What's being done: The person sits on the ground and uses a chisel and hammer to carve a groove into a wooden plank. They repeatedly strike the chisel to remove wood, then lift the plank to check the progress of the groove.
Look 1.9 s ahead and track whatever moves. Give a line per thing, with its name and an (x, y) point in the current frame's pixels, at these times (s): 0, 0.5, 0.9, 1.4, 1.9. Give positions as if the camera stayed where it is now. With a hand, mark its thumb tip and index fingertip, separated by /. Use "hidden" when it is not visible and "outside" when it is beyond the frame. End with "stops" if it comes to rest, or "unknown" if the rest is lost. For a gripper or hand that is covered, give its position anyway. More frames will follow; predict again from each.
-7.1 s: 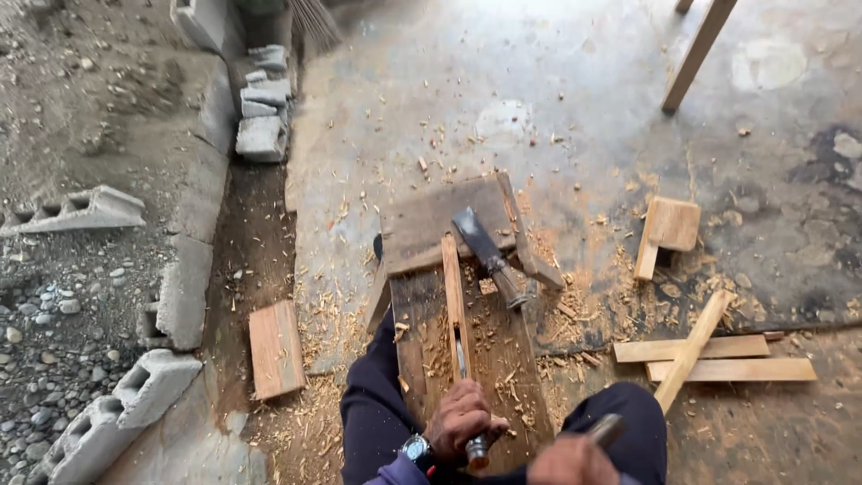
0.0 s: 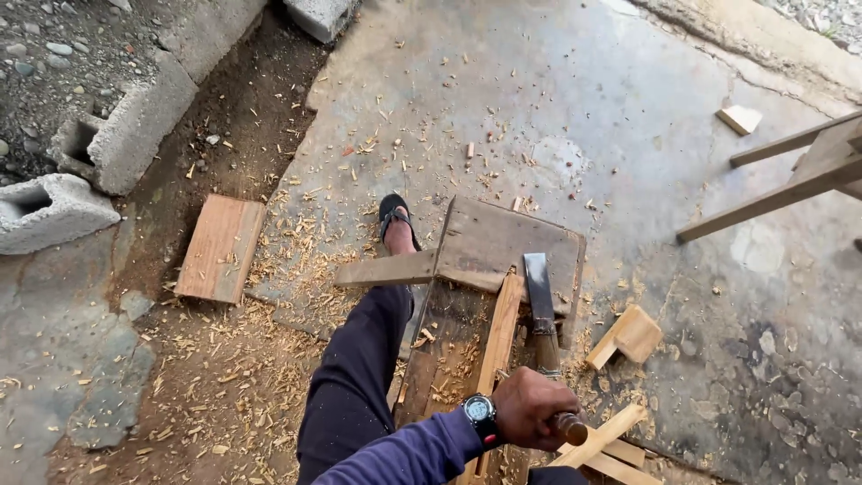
narrow chisel with reddish-brown handle: (545, 411) (545, 396) (555, 378) (529, 405) (513, 286)
claw hammer: hidden hidden hidden (547, 425) (522, 429)
left hand: (567, 433)/(571, 411) (566, 416)/(566, 395) (594, 407)/(577, 388) (578, 427)/(545, 420) (548, 248)/(529, 268)

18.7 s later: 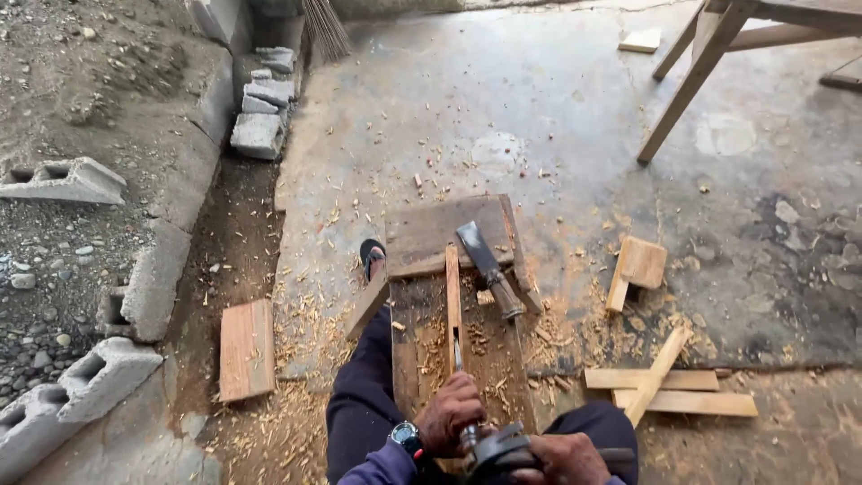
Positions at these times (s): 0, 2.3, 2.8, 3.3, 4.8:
narrow chisel with reddish-brown handle: (463, 397) (485, 369) (471, 315) (469, 312) (462, 299)
claw hammer: (525, 454) hidden (549, 357) (557, 404) (559, 400)
left hand: (492, 445)/(476, 428) (523, 384)/(502, 381) (503, 326)/(480, 322) (494, 318)/(480, 324) (491, 305)/(480, 295)

